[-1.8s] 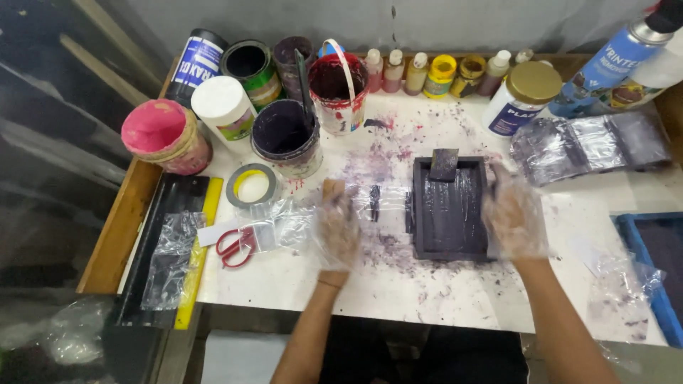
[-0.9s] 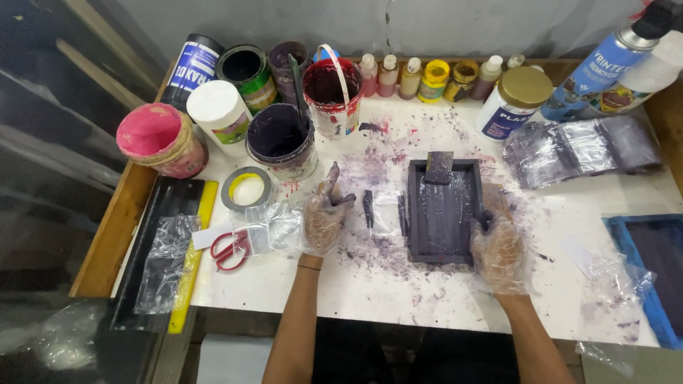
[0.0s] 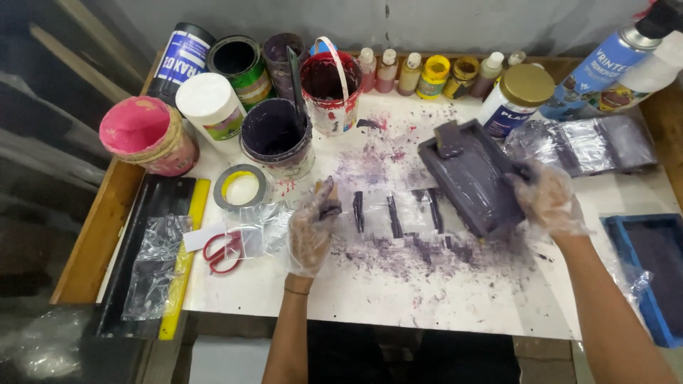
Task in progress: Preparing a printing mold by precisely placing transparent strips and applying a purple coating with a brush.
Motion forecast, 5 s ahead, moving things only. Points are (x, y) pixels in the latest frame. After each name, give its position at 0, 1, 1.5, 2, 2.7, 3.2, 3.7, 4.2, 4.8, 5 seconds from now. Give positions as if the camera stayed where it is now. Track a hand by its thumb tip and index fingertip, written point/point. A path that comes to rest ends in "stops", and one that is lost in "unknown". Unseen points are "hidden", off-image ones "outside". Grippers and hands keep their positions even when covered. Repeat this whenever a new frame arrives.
purple-stained screen printing frame: (475, 179) (420, 138) stops
transparent plastic strip: (400, 213) (414, 220) (411, 211) (543, 203) (569, 149) (554, 156) (568, 154) (550, 151) stops
left hand: (337, 205)/(330, 182) (349, 223)/(342, 195) (350, 210)/(333, 180) (484, 186)/(475, 152) (546, 146)/(530, 122) (557, 147)/(539, 129) (542, 156)/(556, 119) (522, 175)/(524, 142) (344, 220)/(333, 198) (265, 254)/(247, 232)
right hand: (509, 176)/(511, 165) (423, 183)/(400, 178) (489, 176)/(468, 187) (654, 204)/(650, 189) (678, 115)/(674, 115) (662, 115)/(652, 132) outside (677, 132)/outside (367, 203)/(361, 190) (304, 228)/(295, 206)

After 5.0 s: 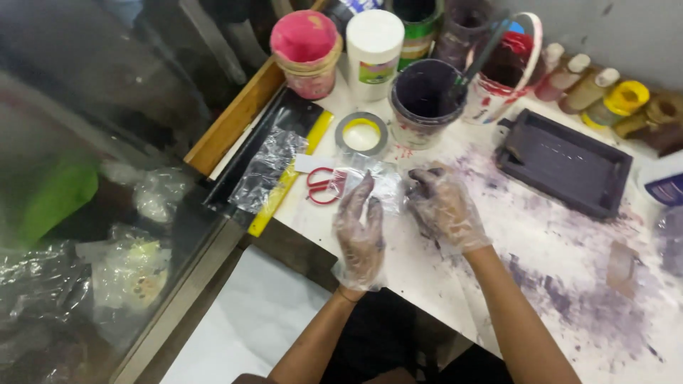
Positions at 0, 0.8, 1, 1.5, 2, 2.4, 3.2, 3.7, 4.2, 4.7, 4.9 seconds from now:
transparent plastic strip: hidden (354, 149) (340, 146) (372, 170) (375, 176) (390, 179) (497, 225) (508, 223) (508, 229) stops
left hand: (383, 203)/(378, 177) (372, 213)/(373, 201) (354, 188)/(368, 170) (370, 186)/(370, 179) (387, 187)/(379, 171) (390, 176)/(396, 179) (443, 189)/(438, 192) (444, 194)/(436, 198) (443, 202)/(429, 209) (441, 205)/(429, 207) (435, 211)/(424, 207)
right hand: (411, 198)/(412, 174) (369, 134)/(370, 133) (350, 146)/(358, 136) (396, 173)/(392, 162) (390, 188)/(395, 186) (414, 201)/(415, 197) (562, 257)/(563, 248) (591, 265)/(598, 248) (591, 255)/(603, 245) (590, 262)/(607, 251) (602, 264)/(614, 257)

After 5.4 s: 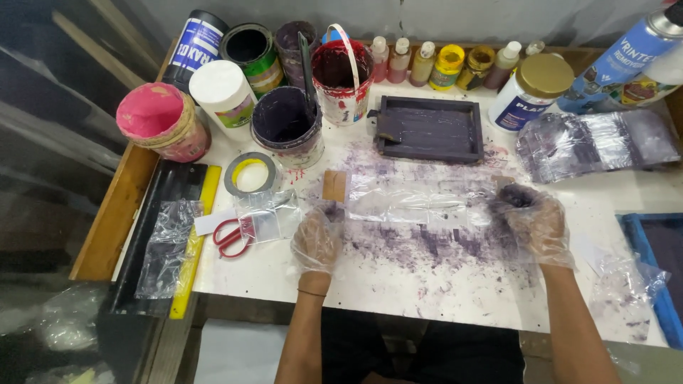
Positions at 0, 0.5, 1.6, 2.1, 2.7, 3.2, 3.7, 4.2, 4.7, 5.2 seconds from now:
purple-stained screen printing frame: (429, 129) (429, 129) (429, 129) (435, 133) (402, 182) (392, 197) stops
small ink-covered squeegee: (388, 126) (388, 126) (388, 126) (388, 126) (388, 126) (388, 126) (388, 126) (382, 152) (381, 151) (382, 177)
transparent plastic strip: (419, 201) (428, 202) (425, 206) (423, 201) (447, 205) stops
left hand: (339, 215)/(323, 209) (413, 219)/(425, 196) (364, 224)/(363, 201) (351, 221)/(351, 196) (331, 217)/(332, 199) (328, 219)/(327, 203) (335, 218)/(333, 202) (373, 252)/(361, 203) stops
right hand: (497, 208)/(502, 192) (498, 207)/(504, 191) (489, 229)/(487, 202) (485, 155)/(484, 145) (400, 241)/(379, 223) (397, 253)/(368, 231) (375, 261)/(366, 232) (387, 162)/(380, 135) (396, 150)/(390, 144) (390, 184)/(396, 182)

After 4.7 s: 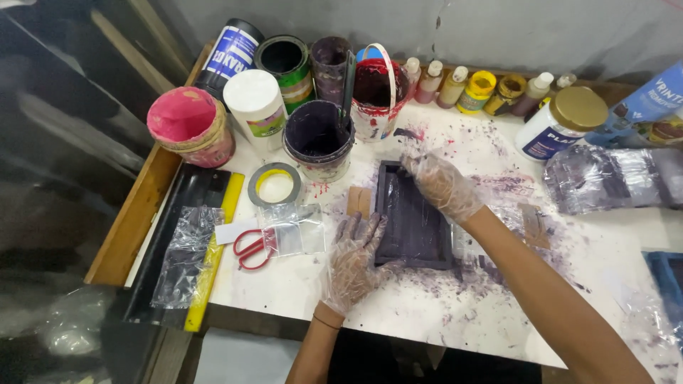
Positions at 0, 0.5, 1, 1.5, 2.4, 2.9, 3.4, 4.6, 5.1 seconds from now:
purple-stained screen printing frame: (413, 215) (412, 214) (412, 217) (416, 219) (411, 216) (391, 226) (425, 235) (466, 238) (464, 238)
small ink-covered squeegee: (408, 169) (408, 194) (417, 266) (415, 177) (467, 191) stops
left hand: (394, 269)/(386, 219) (390, 270)/(385, 219) (388, 272)/(383, 222) (394, 272)/(386, 221) (375, 212)/(366, 200) (361, 230)/(348, 220) (399, 231)/(390, 237) (407, 255)/(409, 237) (389, 252)/(384, 228)
right hand: (419, 167)/(413, 160) (411, 200)/(416, 199) (407, 248)/(409, 249) (416, 159)/(406, 143) (504, 253)/(497, 220) (503, 251)/(498, 220) (504, 252)/(498, 221) (508, 250)/(505, 221) (533, 246)/(533, 220)

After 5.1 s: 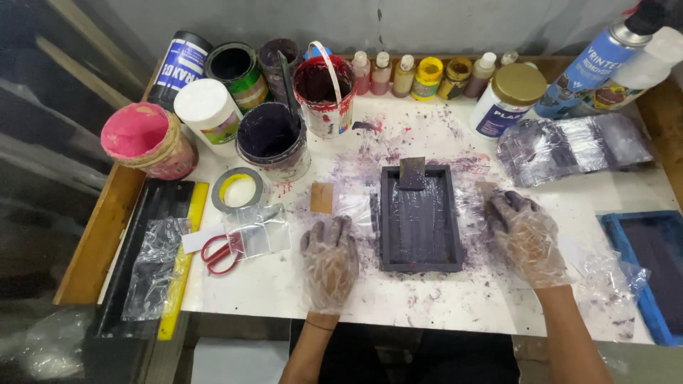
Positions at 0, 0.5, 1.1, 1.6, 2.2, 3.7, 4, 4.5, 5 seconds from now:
purple-stained screen printing frame: (420, 219) (420, 219) (425, 218) (423, 217) (419, 216) (418, 220) (422, 219) (494, 208) (461, 217)
small ink-covered squeegee: (412, 173) (413, 172) (413, 178) (414, 173) (418, 221) (410, 174) stops
left hand: (353, 240)/(346, 217) (379, 246)/(375, 216) (393, 269)/(403, 256) (398, 272)/(405, 254) (397, 273)/(402, 257) (358, 239)/(364, 204) (360, 236)/(365, 207) (351, 229)/(350, 199) (345, 224)/(347, 203)
right hand: (494, 220)/(493, 195) (416, 174)/(416, 153) (424, 177)/(418, 161) (423, 169)/(417, 170) (445, 219)/(411, 209) (448, 233)/(456, 221) (451, 235)/(459, 223) (524, 229)/(532, 220) (496, 228)/(497, 217)

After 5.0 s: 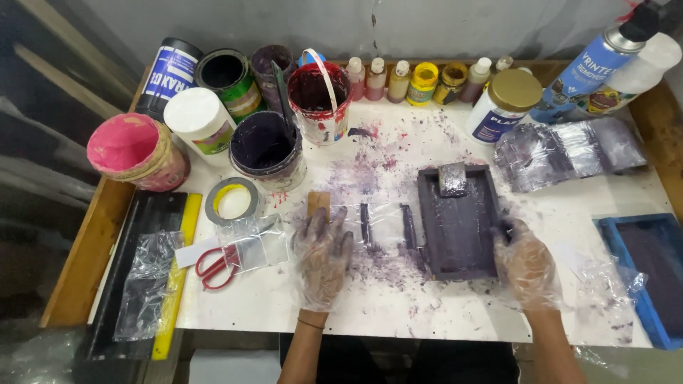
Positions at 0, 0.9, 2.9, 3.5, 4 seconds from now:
small ink-covered squeegee: (452, 179) (452, 179) (447, 175) (447, 182) (451, 227)
left hand: (344, 233)/(346, 212) (348, 237)/(345, 212) (446, 294)/(462, 280) (451, 287)/(451, 268) (449, 271)/(453, 262)
right hand: (496, 233)/(496, 222) (488, 229)/(498, 221) (450, 179)/(441, 153) (471, 188)/(444, 174) (474, 235)/(449, 224)

